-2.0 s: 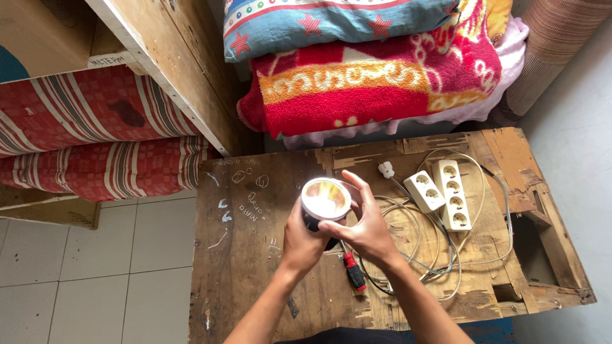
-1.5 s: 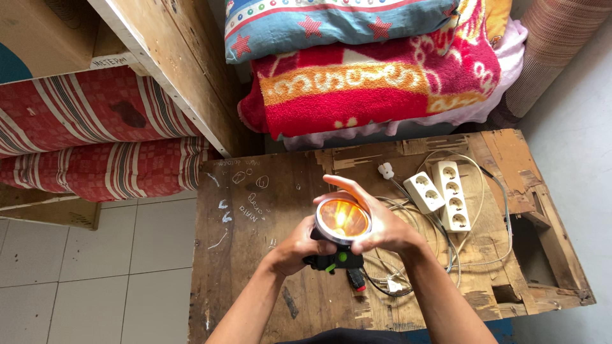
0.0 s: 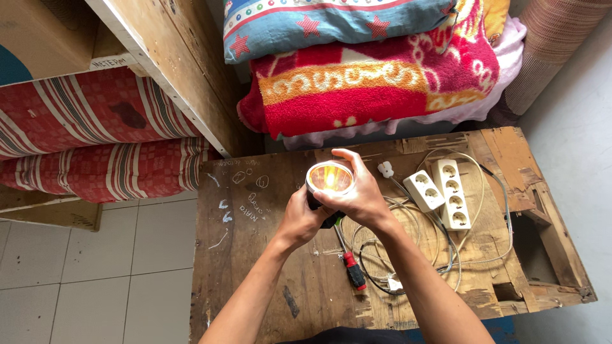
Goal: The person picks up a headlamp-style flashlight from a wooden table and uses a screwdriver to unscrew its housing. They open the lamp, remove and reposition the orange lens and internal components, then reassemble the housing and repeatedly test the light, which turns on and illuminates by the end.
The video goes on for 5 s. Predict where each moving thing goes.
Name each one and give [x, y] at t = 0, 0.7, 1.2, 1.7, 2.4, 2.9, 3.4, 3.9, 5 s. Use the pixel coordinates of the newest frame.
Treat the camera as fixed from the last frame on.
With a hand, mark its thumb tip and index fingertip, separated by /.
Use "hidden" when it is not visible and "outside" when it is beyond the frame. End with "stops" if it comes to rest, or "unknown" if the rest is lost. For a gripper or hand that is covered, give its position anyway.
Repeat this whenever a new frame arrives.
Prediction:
black headlamp with orange lens: [328, 189] [327, 190] [323, 191] [339, 182] [307, 201] [319, 212] [320, 222] [312, 214] [320, 199]
left hand: [339, 204]/[333, 184] [343, 209]/[338, 185] [339, 211]/[333, 185] [319, 200]/[294, 168] [292, 182]/[314, 184] [317, 198]/[323, 194] [318, 208]/[327, 205] [301, 192]/[329, 197] [296, 187]/[330, 193]
right hand: [316, 195]/[334, 152] [315, 203]/[320, 147] [309, 212]/[324, 152] [329, 201]/[367, 157] [313, 233]/[317, 217] [326, 206]/[330, 193] [370, 190]/[361, 185] [336, 212]/[334, 185] [339, 190]/[327, 195]

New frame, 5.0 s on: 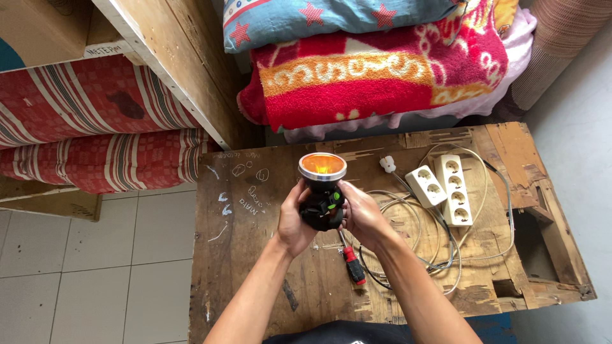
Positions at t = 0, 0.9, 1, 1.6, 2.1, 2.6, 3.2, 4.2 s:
black headlamp with orange lens: [322, 191] [319, 191] [313, 194] [291, 198] [289, 196] [282, 193] [283, 198] [281, 201]
red and black screwdriver: [351, 258] [351, 258] [351, 258] [348, 252] [358, 233] [343, 225] [336, 222] [324, 218]
left hand: [299, 178]/[333, 185] [316, 198]/[334, 183] [320, 202]/[334, 186] [283, 199]/[303, 189] [275, 196]/[294, 183] [271, 193]/[287, 177] [271, 195]/[290, 187] [272, 200]/[288, 190]
right hand: [342, 182]/[329, 187] [340, 183]/[332, 185] [334, 186]/[330, 191] [340, 268]/[358, 250] [358, 244]/[363, 234] [345, 240]/[349, 219] [338, 239]/[332, 217] [327, 238]/[336, 211]

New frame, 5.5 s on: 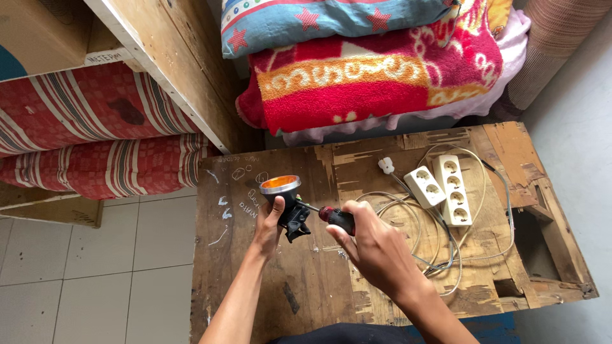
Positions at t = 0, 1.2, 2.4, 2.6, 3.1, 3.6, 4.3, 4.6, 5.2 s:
black headlamp with orange lens: [287, 204] [283, 199] [274, 201] stops
red and black screwdriver: [331, 215] [327, 215] [320, 220] [325, 218] [322, 225] [324, 220] [322, 223] [323, 222] [333, 217]
left hand: [277, 200]/[293, 196] [288, 206]/[285, 193] [283, 207]/[284, 191] [284, 208]/[285, 193] [286, 208]/[287, 196] [282, 207]/[286, 199] [284, 210]/[286, 200] stops
right hand: [337, 233]/[350, 212] [327, 238]/[330, 218] [322, 239]/[334, 216] [331, 238]/[351, 218] [328, 249]/[335, 226] [336, 233]/[339, 218] [324, 243]/[341, 216] [323, 237]/[340, 217] [340, 229]/[355, 216]

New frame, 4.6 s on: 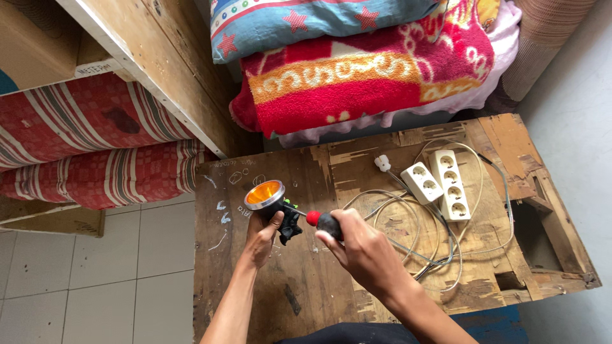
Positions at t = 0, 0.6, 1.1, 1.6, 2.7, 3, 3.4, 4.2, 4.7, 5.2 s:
black headlamp with orange lens: [273, 206] [274, 202] [277, 203] [274, 204] [283, 208] [281, 208] [279, 208] [293, 227] [310, 219] [318, 213]
red and black screwdriver: [318, 221] [332, 215] [324, 222] [327, 225] [333, 232] [331, 232] [369, 207] [347, 245] [322, 283] [322, 283]
left hand: [281, 211]/[284, 204] [286, 209]/[287, 202] [285, 209]/[287, 200] [284, 209]/[287, 198] [292, 213]/[294, 204] [291, 213]/[294, 204] [275, 208]/[289, 198] [264, 203]/[308, 198] [283, 199]/[320, 196] [277, 198]/[324, 192]
right hand: [319, 236]/[335, 216] [337, 228]/[351, 213] [338, 240]/[342, 223] [330, 242]/[343, 224] [329, 241]/[342, 217] [329, 241]/[335, 220] [379, 211]/[387, 204] [337, 250]/[354, 227] [299, 255]/[321, 206] [309, 241]/[342, 198]

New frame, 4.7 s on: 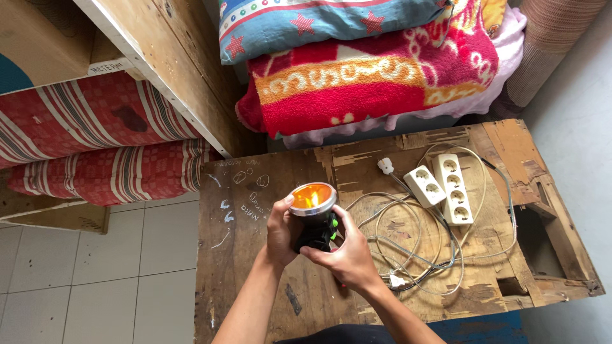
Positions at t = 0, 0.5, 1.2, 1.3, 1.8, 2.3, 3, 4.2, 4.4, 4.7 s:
black headlamp with orange lens: [315, 217] [323, 210] [317, 208] [318, 208] [327, 203] [329, 202] [313, 196] stops
left hand: [289, 197]/[324, 195] [283, 194]/[329, 191] [288, 208]/[330, 193] [291, 208]/[330, 196] [308, 194]/[333, 189] [303, 193]/[330, 190] [315, 195]/[326, 190] [321, 206]/[323, 198] [324, 209]/[329, 201] [327, 211]/[332, 201]
right hand: [303, 252]/[326, 205] [313, 239]/[346, 196] [318, 238]/[336, 214] [318, 240]/[336, 213] [320, 237]/[346, 198] [324, 234]/[346, 196] [332, 218]/[332, 208] [331, 214]/[334, 205] [337, 209]/[334, 205] [339, 215]/[337, 209]

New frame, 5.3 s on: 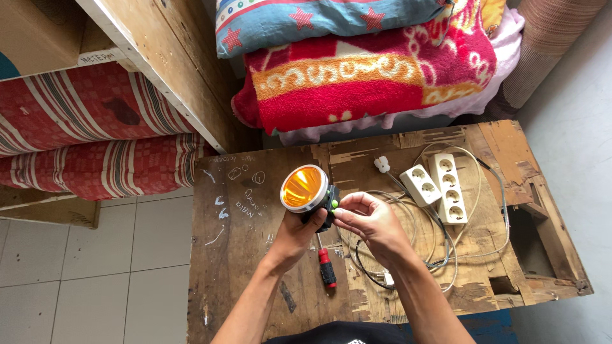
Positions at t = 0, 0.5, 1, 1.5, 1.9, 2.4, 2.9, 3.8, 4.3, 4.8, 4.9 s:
left hand: [324, 211]/[328, 198] [323, 213]/[327, 197] [324, 213]/[330, 198] [324, 214]/[330, 199] [320, 214]/[328, 199] [321, 216]/[330, 203] [314, 207]/[327, 197] [295, 189]/[328, 194] [302, 216]/[291, 187] [310, 215]/[287, 180] [306, 211]/[282, 180]
right hand: [339, 211]/[342, 202] [339, 212]/[339, 199] [344, 216]/[337, 211] [339, 222]/[337, 217] [335, 221]/[340, 203] [327, 220]/[328, 196] [333, 215]/[337, 190] [333, 208]/[329, 191] [341, 198]/[332, 195] [331, 207]/[327, 196] [340, 211]/[338, 201]

